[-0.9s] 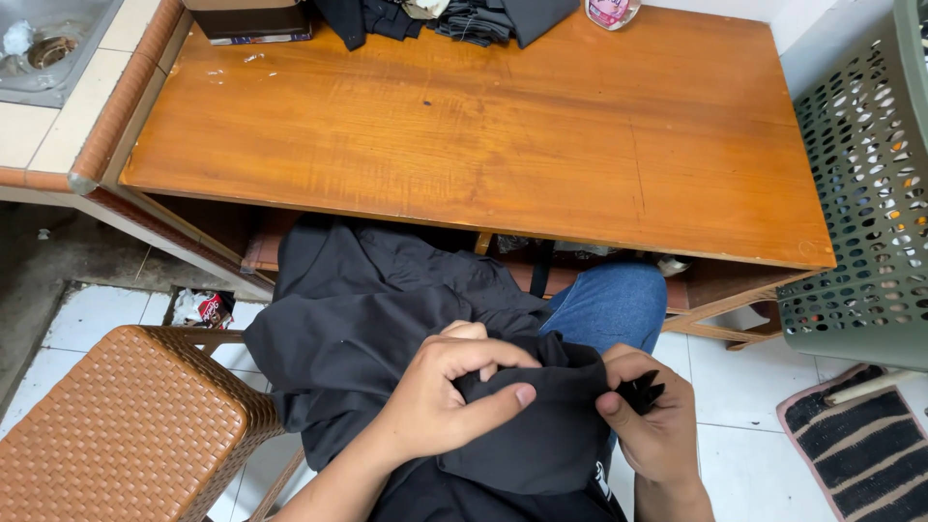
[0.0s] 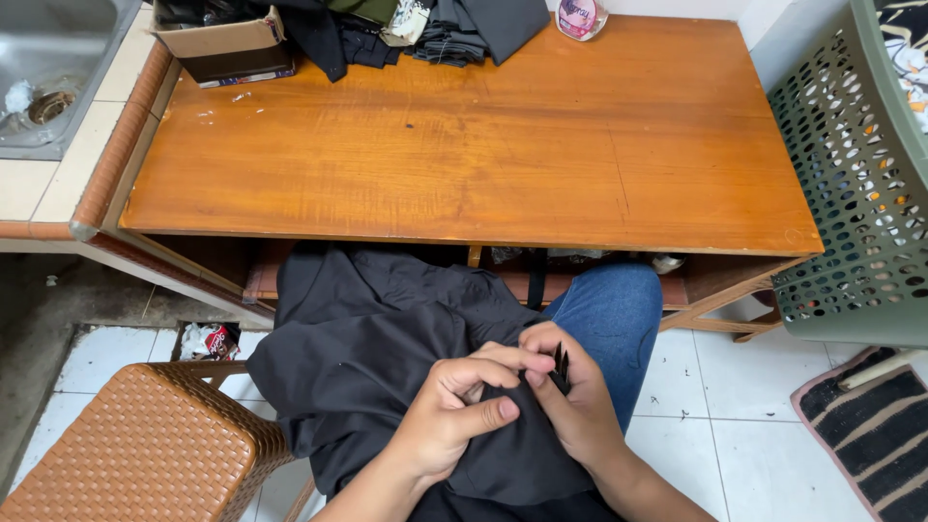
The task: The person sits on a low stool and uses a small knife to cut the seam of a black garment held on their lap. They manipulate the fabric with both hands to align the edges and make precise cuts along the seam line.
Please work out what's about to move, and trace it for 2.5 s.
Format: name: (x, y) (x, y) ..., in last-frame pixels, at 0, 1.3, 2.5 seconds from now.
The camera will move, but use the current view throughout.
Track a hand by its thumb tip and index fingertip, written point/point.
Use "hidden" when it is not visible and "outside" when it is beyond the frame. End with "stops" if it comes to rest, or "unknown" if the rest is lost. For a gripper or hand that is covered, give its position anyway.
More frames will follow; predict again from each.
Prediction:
black garment: (392, 362) (411, 363) (409, 364)
small black seam cutter: (560, 367) (549, 388) (548, 387)
left hand: (519, 407)/(521, 394) (529, 393)/(539, 400) (533, 393)/(541, 403)
right hand: (532, 366)/(528, 367) (556, 356)/(565, 388) (560, 354)/(573, 391)

